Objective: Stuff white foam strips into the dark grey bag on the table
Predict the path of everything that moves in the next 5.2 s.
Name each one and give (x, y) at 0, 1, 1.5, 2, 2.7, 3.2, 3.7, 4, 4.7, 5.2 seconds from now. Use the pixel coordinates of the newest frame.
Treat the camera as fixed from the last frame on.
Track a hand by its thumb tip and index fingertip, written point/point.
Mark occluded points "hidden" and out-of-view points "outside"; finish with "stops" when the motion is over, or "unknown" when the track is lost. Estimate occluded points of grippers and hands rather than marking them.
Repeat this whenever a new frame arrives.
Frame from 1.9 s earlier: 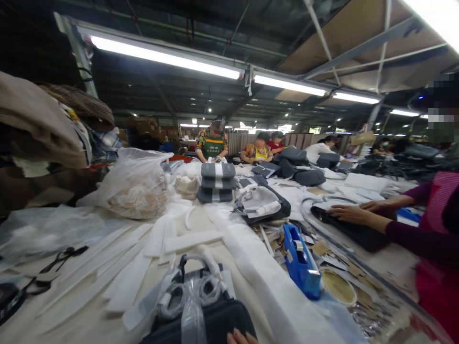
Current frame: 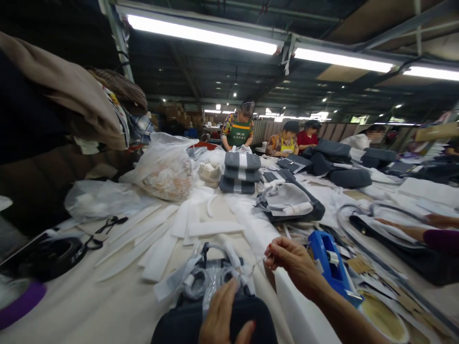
dark grey bag with wrapped handles: (214, 317) (214, 317) (214, 317) (214, 285) (207, 284) (214, 292) (211, 306) stops
brown hang tag with string: (251, 272) (245, 287) (239, 290) (239, 261) (239, 239) (227, 257) (219, 262) (217, 257) stops
right hand: (271, 244)/(269, 254) (242, 317)/(242, 310) (242, 301)/(240, 301) (226, 225)/(227, 232) (218, 243)/(218, 244) (218, 256)/(215, 245) (222, 262)/(224, 257) (220, 260)/(221, 255) (217, 254)/(223, 258) (224, 258)/(224, 250)

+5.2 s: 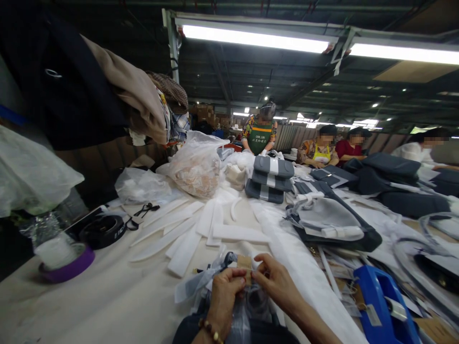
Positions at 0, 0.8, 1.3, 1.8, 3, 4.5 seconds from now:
dark grey bag with wrapped handles: (238, 325) (238, 325) (239, 322) (240, 343) (241, 342) outside
brown hang tag with string: (245, 267) (244, 249) (247, 236) (238, 262) stops
left hand: (246, 281)/(249, 275) (229, 254)/(231, 241) (247, 257)/(248, 262) (213, 277)/(212, 264) (211, 282)/(206, 281) (219, 311)/(216, 308)
right hand: (254, 272)/(252, 262) (251, 258)/(248, 266) (248, 236)/(250, 246) (285, 307)/(278, 302) (265, 286)/(268, 294) (229, 320)/(229, 317)

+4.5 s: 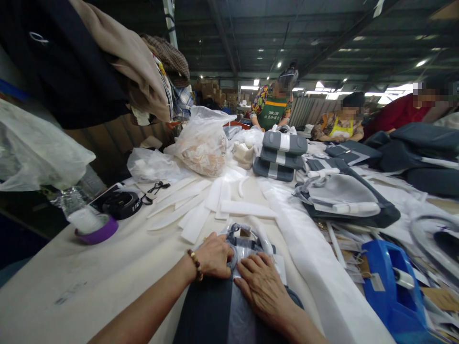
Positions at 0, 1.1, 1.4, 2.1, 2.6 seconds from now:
left hand: (227, 271)/(224, 268) (224, 265)/(220, 265) (224, 261)/(221, 263) (232, 261)/(225, 266) (239, 265)/(242, 268)
right hand: (236, 279)/(236, 276) (234, 276)/(237, 273) (234, 276)/(237, 274) (237, 275)/(239, 277) (260, 273)/(258, 272)

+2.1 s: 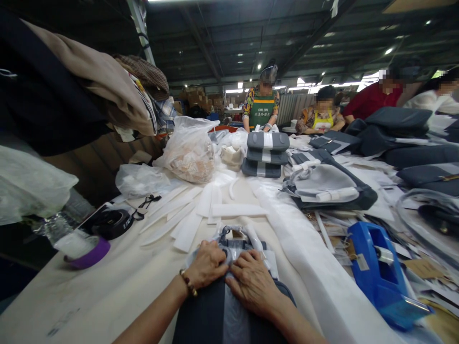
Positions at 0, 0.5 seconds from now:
left hand: (224, 264)/(218, 270) (229, 267)/(233, 268)
right hand: (228, 276)/(231, 278) (251, 271)/(249, 270)

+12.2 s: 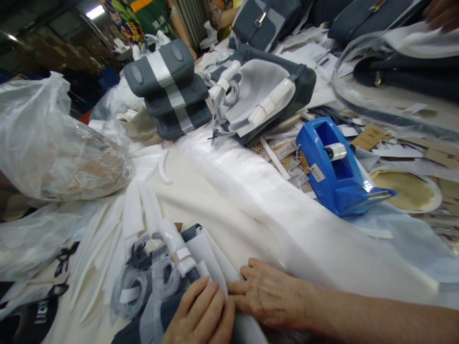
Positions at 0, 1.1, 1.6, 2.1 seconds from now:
dark grey bag with wrapped handles: (169, 306) (160, 325) (159, 315) (149, 316)
wide white foam strip: (240, 311) (213, 333) (226, 318) (228, 308)
left hand: (236, 330)/(235, 307) outside (207, 342)/(212, 320) (195, 331)/(205, 308)
right hand: (240, 310)/(233, 306) (219, 333)/(227, 319) (231, 332)/(226, 329) (233, 329)/(230, 322)

